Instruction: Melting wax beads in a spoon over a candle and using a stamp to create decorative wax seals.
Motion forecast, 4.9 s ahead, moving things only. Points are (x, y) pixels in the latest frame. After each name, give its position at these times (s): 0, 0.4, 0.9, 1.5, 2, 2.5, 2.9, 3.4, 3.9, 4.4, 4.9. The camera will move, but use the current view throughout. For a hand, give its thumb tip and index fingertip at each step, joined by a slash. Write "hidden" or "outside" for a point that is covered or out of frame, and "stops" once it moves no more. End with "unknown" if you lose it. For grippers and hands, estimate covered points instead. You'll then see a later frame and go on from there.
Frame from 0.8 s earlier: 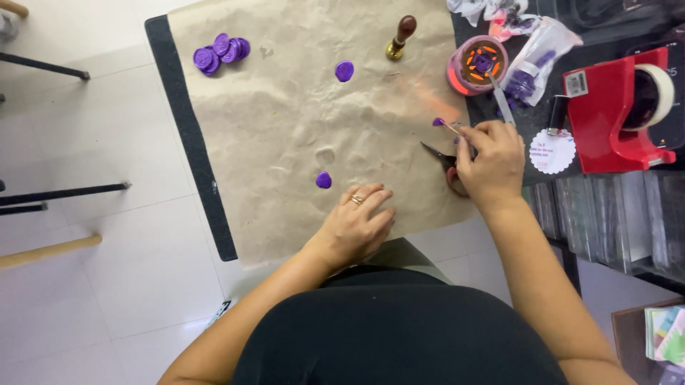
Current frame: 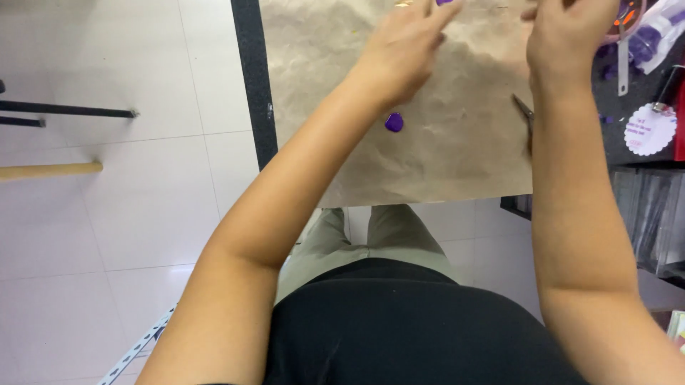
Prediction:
wax seal stamp with wooden handle: (457, 66) (425, 116) (411, 118) stops
left hand: (427, 43)/(452, 15) (388, 144)/(374, 101) (391, 145)/(372, 98) (390, 146)/(367, 95) (390, 147)/(368, 95) (391, 146)/(367, 95) (390, 146)/(368, 95) (391, 146)/(367, 95) (391, 147)/(368, 95) (369, 144)/(365, 97) (349, 134)/(355, 101)
right hand: outside/(525, 5) (409, 123)/(415, 112) (399, 126)/(402, 109) stops

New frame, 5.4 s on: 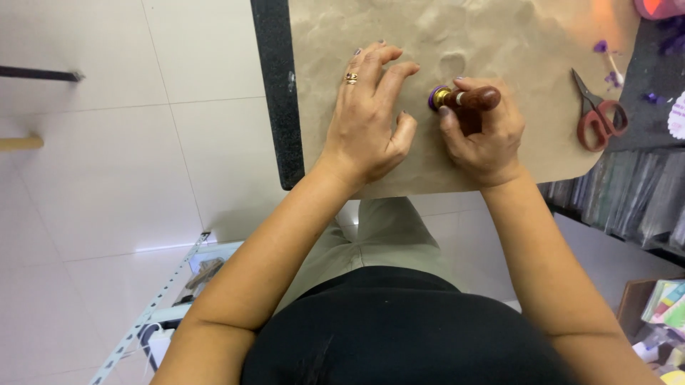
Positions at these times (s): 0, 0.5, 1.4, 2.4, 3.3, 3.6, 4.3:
left hand: (399, 114)/(412, 72) (396, 105)/(416, 68) (398, 102)/(419, 71) (388, 110)/(411, 72) (406, 69)/(435, 45) outside outside
right hand: (448, 108)/(461, 82) (484, 122)/(540, 40) (506, 102)/(536, 44) (486, 107)/(497, 76) (581, 121)/(572, 114) (555, 98)/(548, 80) (555, 92)/(552, 75)

